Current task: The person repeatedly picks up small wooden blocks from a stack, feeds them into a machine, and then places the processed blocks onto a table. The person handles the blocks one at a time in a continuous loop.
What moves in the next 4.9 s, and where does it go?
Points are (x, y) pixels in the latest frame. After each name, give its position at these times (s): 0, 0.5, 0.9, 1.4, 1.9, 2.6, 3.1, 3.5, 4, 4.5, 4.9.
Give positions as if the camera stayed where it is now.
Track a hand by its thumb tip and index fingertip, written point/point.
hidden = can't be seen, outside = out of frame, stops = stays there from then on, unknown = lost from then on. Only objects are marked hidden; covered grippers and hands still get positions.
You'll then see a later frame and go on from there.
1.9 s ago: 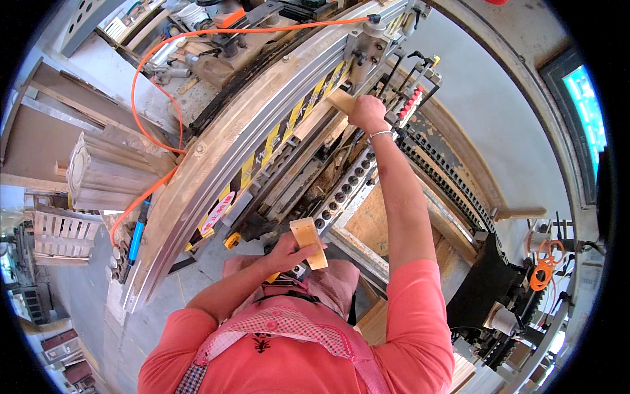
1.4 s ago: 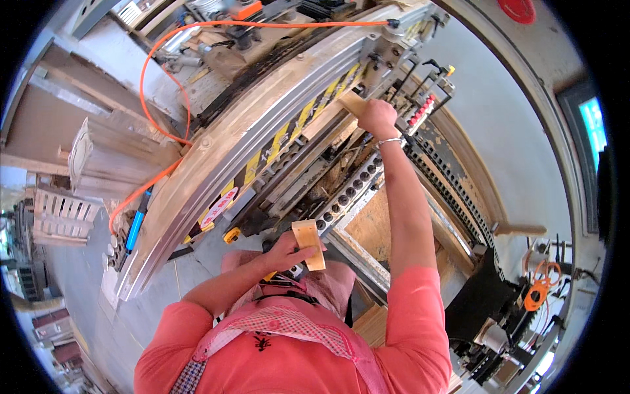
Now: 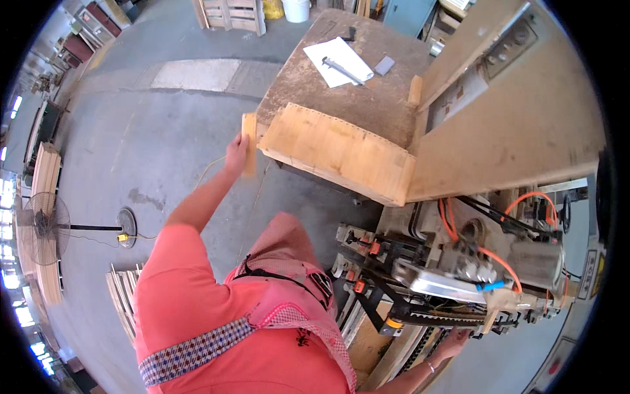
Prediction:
small wooden block: (249, 145) (276, 125) (265, 128) (265, 128) (265, 128) hidden hidden hidden hidden hidden hidden
small wooden block: (489, 321) (489, 321) (489, 321) (489, 321) (489, 321) (489, 321) (489, 321) (489, 321) (496, 308) (447, 333) (443, 328)
small wooden block: hidden hidden hidden (259, 375) (259, 375) (250, 377) (349, 384) (481, 308) (488, 295) (434, 318) (485, 296)
left hand: (248, 136)/(250, 136) (280, 125)/(279, 125) (276, 113)/(278, 117) (255, 161)/(253, 156) (311, 220)/(313, 217) (366, 283)/(372, 280) (395, 326)/(398, 330) (412, 331)/(415, 334) (428, 326)/(433, 324) (432, 338)/(444, 328) (432, 328)/(440, 325)
right hand: (458, 326)/(467, 329) (369, 366)/(370, 367) (325, 372)/(329, 374) (253, 375)/(254, 377) (254, 379)/(253, 385) (247, 380)/(247, 385) (349, 393)/outside (477, 330)/(482, 331) (484, 320)/(489, 320) (438, 349)/(448, 341) (479, 319)/(486, 320)

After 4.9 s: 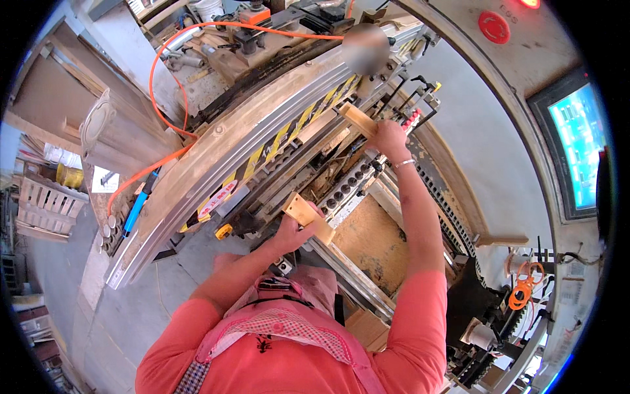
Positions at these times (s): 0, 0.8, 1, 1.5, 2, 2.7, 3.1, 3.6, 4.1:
small wooden block: (308, 218) (316, 229) stops
small wooden block: (360, 121) (352, 119) (354, 119) (350, 118) (347, 118) stops
left hand: (313, 225)/(316, 213) (321, 236)/(327, 232) stops
right hand: (369, 146)/(379, 135) (354, 135)/(369, 131) (359, 136)/(371, 128) (358, 136)/(367, 130) (355, 134)/(365, 128) (353, 134)/(366, 127) stops

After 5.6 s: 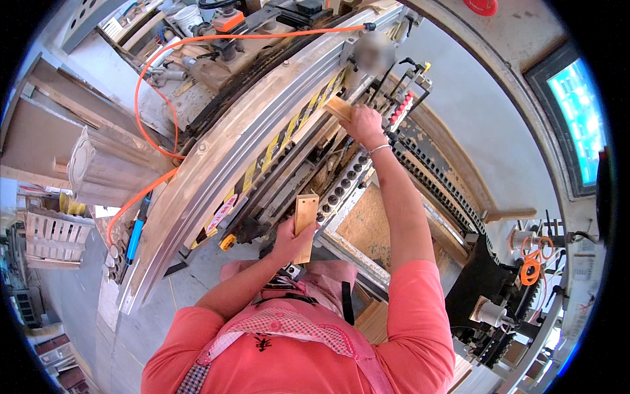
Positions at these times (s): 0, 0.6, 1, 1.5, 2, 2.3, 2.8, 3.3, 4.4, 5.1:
small wooden block: (305, 228) (305, 228) (305, 229) (304, 228) (301, 229) (301, 229) (300, 230) (302, 231) (157, 313) (143, 272)
small wooden block: (342, 110) (341, 110) (341, 109) (340, 110) (344, 105) (343, 105) (342, 104) (343, 105) (355, 106) hidden
left hand: (312, 225)/(315, 222) (312, 227)/(314, 223) (312, 227)/(313, 223) (311, 228)/(313, 224) (310, 229)/(311, 224) (309, 228)/(312, 225) (309, 230)/(310, 225) (310, 230)/(312, 225) (147, 314)/(149, 309) (133, 268)/(136, 266)
right hand: (342, 123)/(355, 115) (342, 124)/(355, 115) (341, 124)/(355, 116) (341, 123)/(353, 115) (348, 120)/(358, 116) (347, 120)/(360, 112) (346, 118)/(357, 112) (345, 119)/(357, 113) (358, 123)/(371, 109) (380, 275)/(391, 275)

